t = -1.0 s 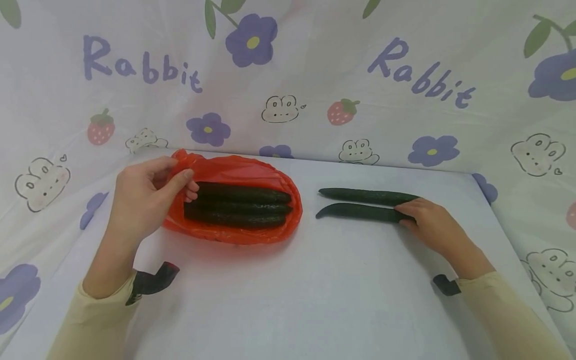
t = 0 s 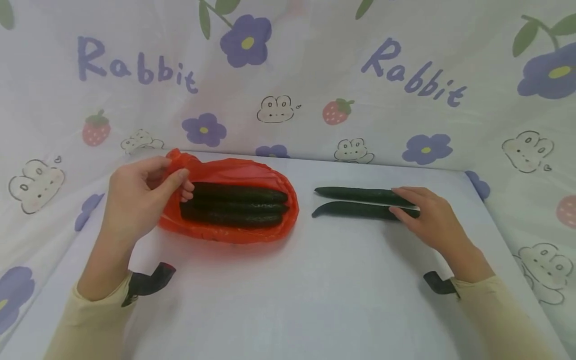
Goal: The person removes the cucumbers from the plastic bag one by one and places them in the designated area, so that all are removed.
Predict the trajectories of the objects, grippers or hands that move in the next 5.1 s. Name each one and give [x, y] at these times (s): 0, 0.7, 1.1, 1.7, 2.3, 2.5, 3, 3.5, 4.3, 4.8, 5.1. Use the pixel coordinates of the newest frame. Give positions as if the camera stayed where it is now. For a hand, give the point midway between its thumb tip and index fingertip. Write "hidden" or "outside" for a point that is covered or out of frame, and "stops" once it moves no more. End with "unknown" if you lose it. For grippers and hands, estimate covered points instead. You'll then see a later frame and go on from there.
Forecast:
right hand: [388, 200] [358, 190] [337, 186] [312, 187] [298, 187] [295, 186] [284, 185] [276, 187] [262, 191] [256, 193] [253, 193]

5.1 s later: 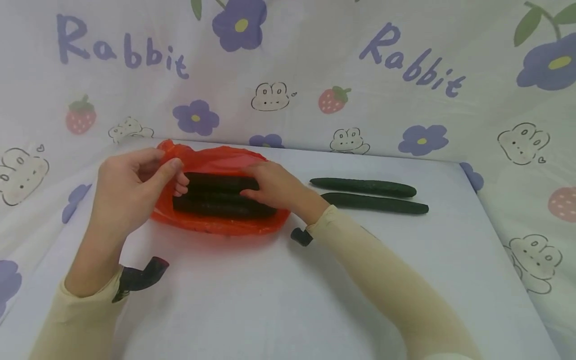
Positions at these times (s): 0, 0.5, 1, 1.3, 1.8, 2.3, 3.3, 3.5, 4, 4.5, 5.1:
cucumber with pointed tip: [229, 184] [229, 184] [228, 183] [228, 183] [226, 183] [227, 183] [233, 182] [238, 180] [248, 179] [261, 179] [272, 180]
right hand: [247, 185] [240, 185] [239, 187] [240, 187] [241, 186] [241, 183] [266, 177] [271, 176] [283, 175] [296, 177] [308, 178]

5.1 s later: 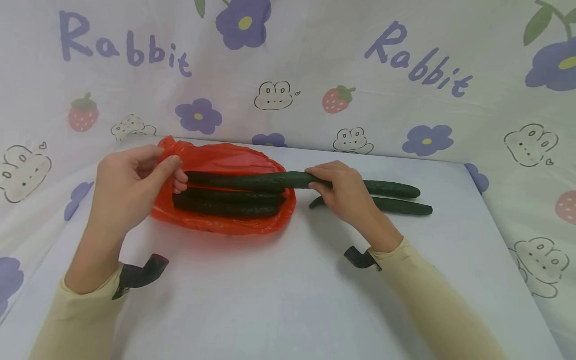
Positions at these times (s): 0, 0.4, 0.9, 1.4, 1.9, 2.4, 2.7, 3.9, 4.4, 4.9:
cucumber with pointed tip: [276, 181] [289, 184] [306, 183] [328, 187] [350, 195] [363, 199] [368, 201] [377, 215] [376, 220] [376, 223]
right hand: [311, 178] [322, 181] [337, 181] [352, 186] [371, 191] [388, 196] [395, 198] [400, 214] [397, 218] [396, 220]

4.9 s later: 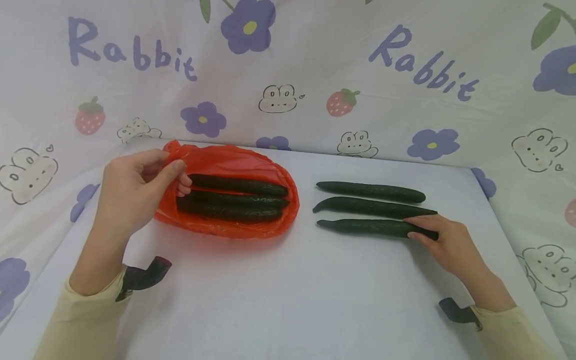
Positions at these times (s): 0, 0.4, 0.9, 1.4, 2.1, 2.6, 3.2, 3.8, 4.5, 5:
cucumber with pointed tip: [380, 227] [379, 227] [375, 229] [376, 231] [375, 223] [375, 222] [374, 224] [372, 228] [375, 239] [375, 239]
right hand: [401, 225] [400, 225] [399, 227] [398, 227] [397, 220] [397, 219] [397, 221] [396, 221] [392, 211] [375, 199]

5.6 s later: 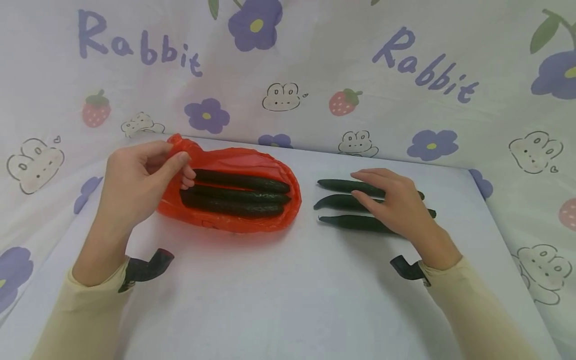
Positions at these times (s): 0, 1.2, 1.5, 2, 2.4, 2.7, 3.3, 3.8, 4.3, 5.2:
left hand: [203, 163] [202, 163] [202, 163] [210, 169] stops
right hand: [352, 186] [296, 181] [289, 184] [278, 190] [269, 194] [264, 199] [257, 204] [258, 209] stops

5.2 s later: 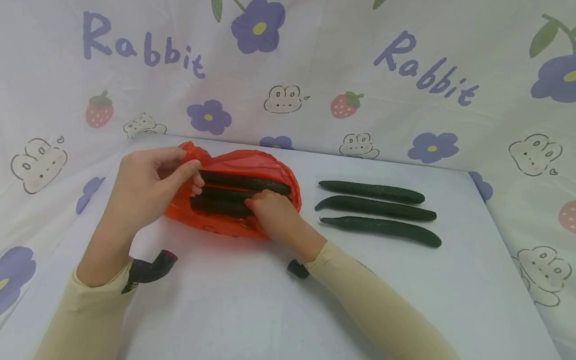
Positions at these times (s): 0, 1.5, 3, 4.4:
straight dark cucumber: [238, 207] [246, 196] [271, 201] [322, 201]
right hand: [258, 211] [283, 193] [310, 200] [352, 201]

